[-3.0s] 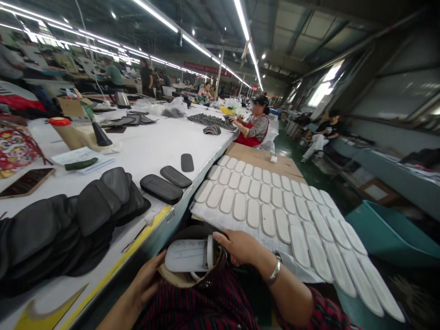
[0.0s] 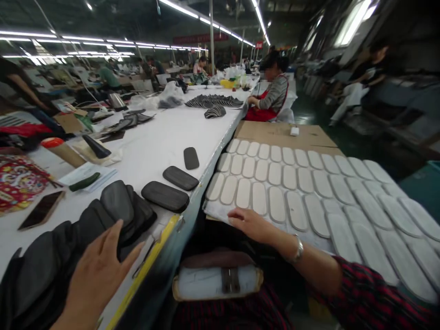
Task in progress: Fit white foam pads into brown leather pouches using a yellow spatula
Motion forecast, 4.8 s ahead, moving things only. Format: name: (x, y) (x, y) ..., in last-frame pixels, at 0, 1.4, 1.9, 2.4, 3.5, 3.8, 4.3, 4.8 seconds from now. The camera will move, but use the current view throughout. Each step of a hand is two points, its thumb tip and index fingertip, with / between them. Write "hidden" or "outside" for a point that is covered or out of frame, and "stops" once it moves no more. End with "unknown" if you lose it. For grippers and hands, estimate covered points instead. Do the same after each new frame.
brown leather pouch: (219, 260) (212, 256) (210, 252) (215, 299) (218, 298) stops
left hand: (142, 246)/(123, 222) (186, 288)/(183, 264) (198, 252)/(200, 254) (178, 274)/(178, 276) (177, 272)/(174, 288) (179, 276)/(177, 291) (176, 278)/(175, 289) (179, 276)/(173, 286)
right hand: (230, 221)/(226, 219) (252, 293)/(246, 273) (243, 249)/(245, 257) (258, 270)/(258, 281) (256, 267)/(260, 282) stops

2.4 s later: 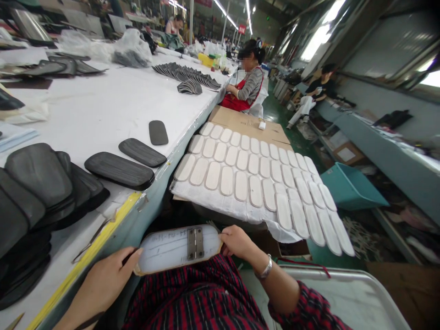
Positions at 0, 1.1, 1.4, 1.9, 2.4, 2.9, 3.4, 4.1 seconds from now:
left hand: (140, 251)/(140, 254) (139, 249)/(134, 265) (141, 251)/(138, 267) (137, 255)/(136, 266) (141, 253)/(133, 263) (142, 250)/(132, 262) (138, 253)/(134, 268) (135, 248)/(136, 261)

